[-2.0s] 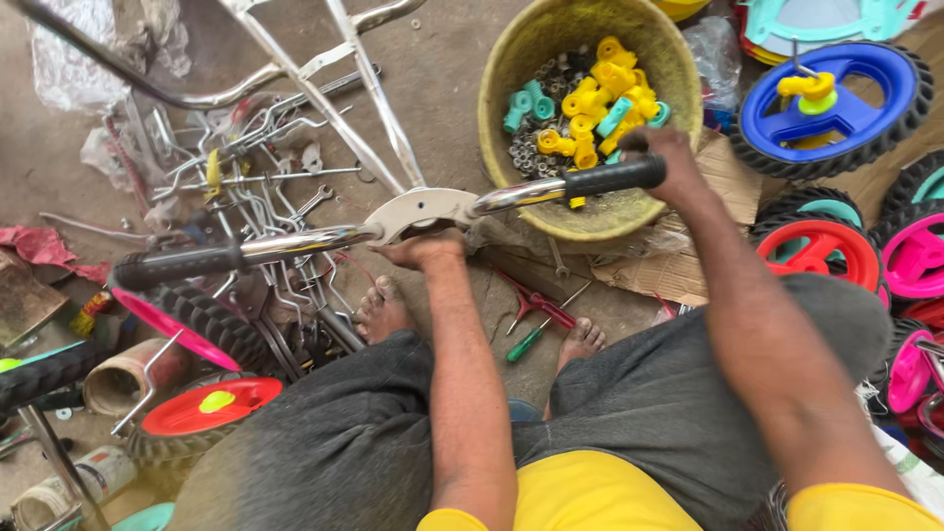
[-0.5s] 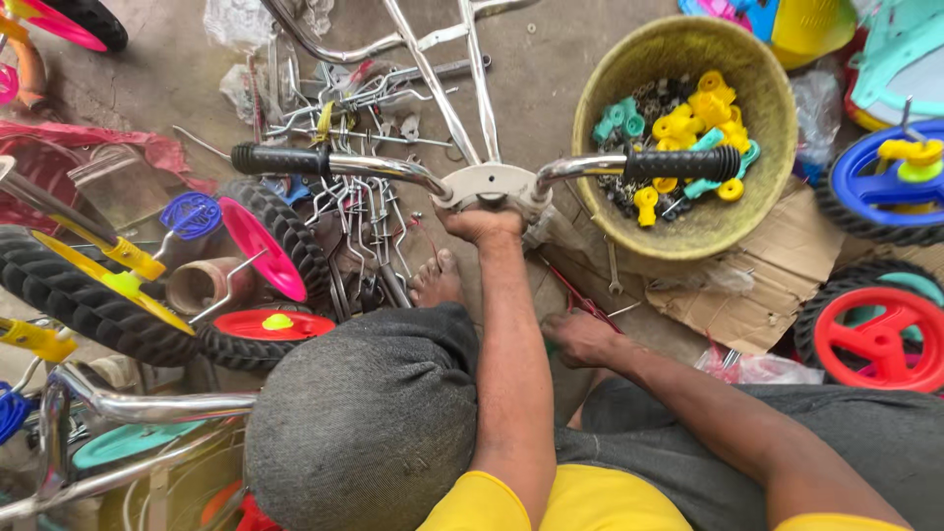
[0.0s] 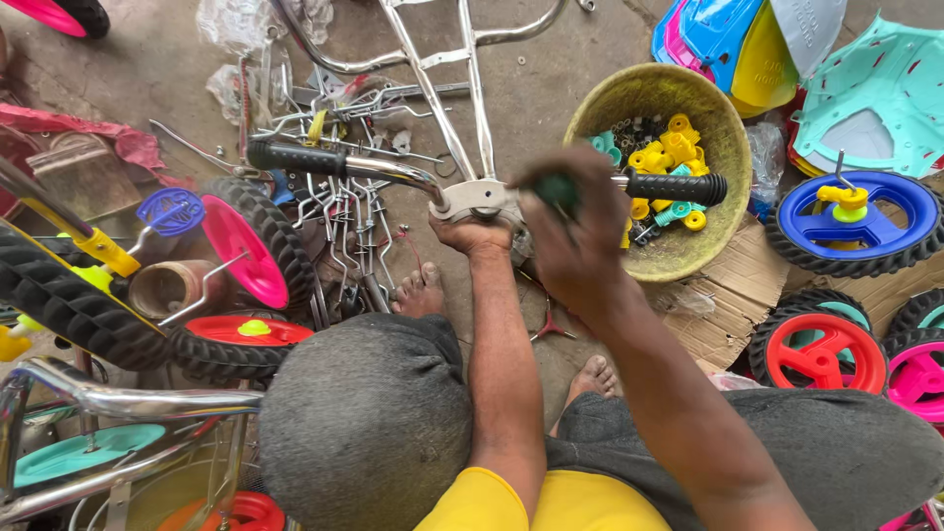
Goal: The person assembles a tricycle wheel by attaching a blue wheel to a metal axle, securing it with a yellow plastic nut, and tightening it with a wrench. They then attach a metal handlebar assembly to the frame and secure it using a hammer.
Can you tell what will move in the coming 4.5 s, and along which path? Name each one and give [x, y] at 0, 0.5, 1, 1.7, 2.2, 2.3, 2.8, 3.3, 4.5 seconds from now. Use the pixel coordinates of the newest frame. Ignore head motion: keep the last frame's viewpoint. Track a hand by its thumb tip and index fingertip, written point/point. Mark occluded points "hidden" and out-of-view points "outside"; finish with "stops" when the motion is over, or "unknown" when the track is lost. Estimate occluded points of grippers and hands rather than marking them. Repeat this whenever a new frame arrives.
chrome tricycle handlebar and frame assembly: [476, 201] [492, 200] [492, 197] [493, 206] [498, 193] [495, 196] [521, 203] [514, 198] [519, 195]
green-handled screwdriver: [553, 192] [523, 161] [511, 214] [520, 177] [519, 172] [518, 178] [513, 209] hidden hidden
left hand: [428, 200]/[451, 178] [435, 204]/[458, 183] [439, 205]/[464, 185] [440, 207]/[463, 183] [446, 210]/[474, 187] [448, 209]/[475, 188] [462, 217]/[482, 199] [465, 211]/[482, 196] [466, 227]/[493, 198]
right hand: [531, 200]/[541, 177] [518, 158]/[532, 133] [512, 192]/[510, 188] [499, 192]/[494, 185] [500, 186]/[496, 171] [503, 181]/[505, 157] [563, 198]/[544, 187] [579, 181]/[590, 182] [569, 198]/[577, 200]

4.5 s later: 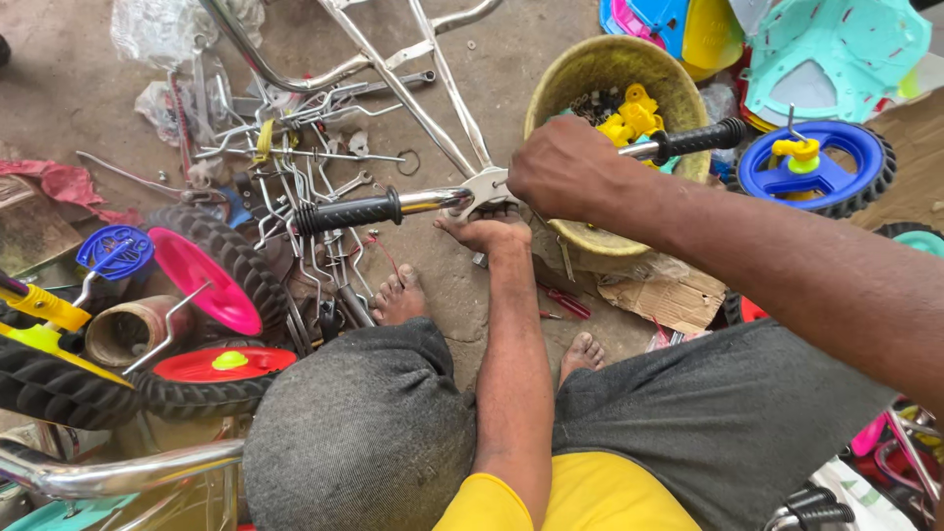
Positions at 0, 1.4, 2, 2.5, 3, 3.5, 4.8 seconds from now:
chrome tricycle handlebar and frame assembly: [488, 189] [480, 171] [479, 183] [499, 189] [493, 181] [500, 180] [492, 181]
green-handled screwdriver: hidden hidden hidden [604, 311] hidden hidden [466, 306]
left hand: [440, 227]/[463, 195] [472, 181]/[481, 174] [454, 171]/[479, 164] [458, 179]/[482, 164] [457, 169]/[481, 158] [457, 169]/[489, 157] [482, 175]/[503, 163]
right hand: [540, 184]/[548, 185] [519, 172]/[525, 167] [531, 175]/[538, 171] [659, 308]/[641, 297] [635, 231]/[634, 218] [648, 232]/[648, 226] [520, 177]/[530, 174]

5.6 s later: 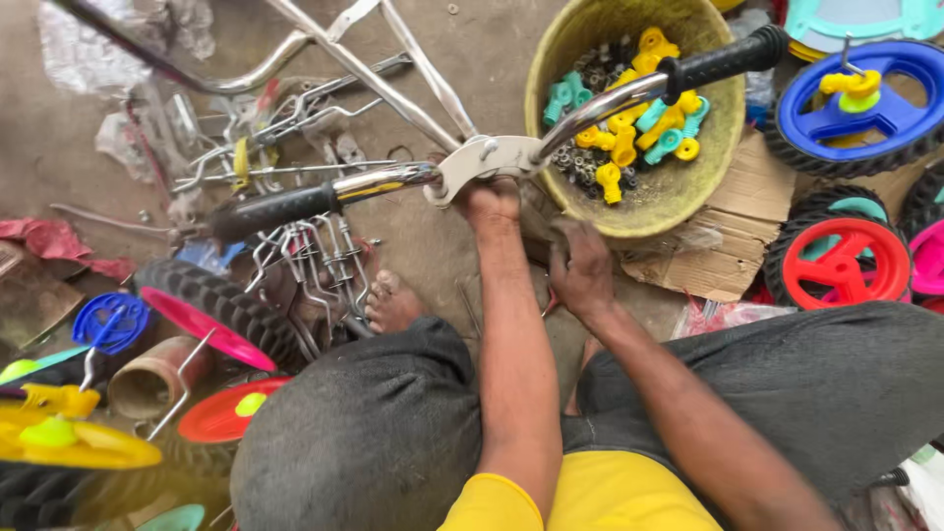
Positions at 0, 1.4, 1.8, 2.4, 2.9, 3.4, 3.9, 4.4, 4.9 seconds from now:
chrome tricycle handlebar and frame assembly: [484, 159] [470, 183] [475, 184] [474, 170] [464, 178] [461, 172] [459, 156] [453, 178] [360, 28]
hammer with wooden handle: [541, 252] [534, 184] [535, 182] [555, 160] [518, 188] [518, 168] [519, 167] [524, 193] [523, 275]
small metal bolt: [488, 148] hidden hidden [477, 164] hidden hidden hidden [467, 171] [436, 106]
left hand: [445, 153]/[466, 140] [427, 177]/[458, 151] [432, 181]/[465, 153] [427, 169]/[450, 158] [425, 169]/[445, 152] [419, 168]/[436, 147] [421, 154]/[438, 129] [423, 158]/[438, 142] [314, 81]/[336, 17]
right hand: [557, 241]/[550, 221] [549, 253]/[552, 179] [550, 251]/[555, 186] [553, 250]/[568, 183] [530, 257]/[536, 194] [536, 247]/[541, 186] [532, 244]/[540, 182] [540, 255]/[548, 195] [518, 302]/[520, 268]

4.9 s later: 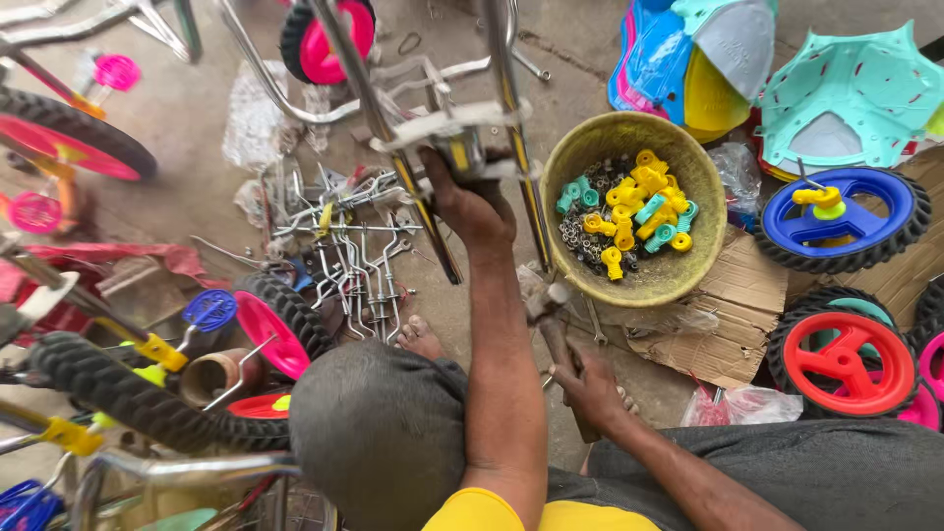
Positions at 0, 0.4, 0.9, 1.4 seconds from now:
chrome tricycle handlebar and frame assembly: [457, 140] [450, 122] [500, 134] [504, 107]
hammer with wooden handle: [561, 347] [529, 372] [687, 504] [687, 504]
small metal bolt: [499, 195] [457, 78] [501, 97] [504, 66]
left hand: [427, 164]/[446, 135] [396, 129]/[439, 153] [478, 168]/[496, 178] [488, 131]/[486, 128]
right hand: [555, 371]/[560, 344] [526, 363]/[537, 347] [571, 207]/[578, 134] [600, 161]/[579, 151]

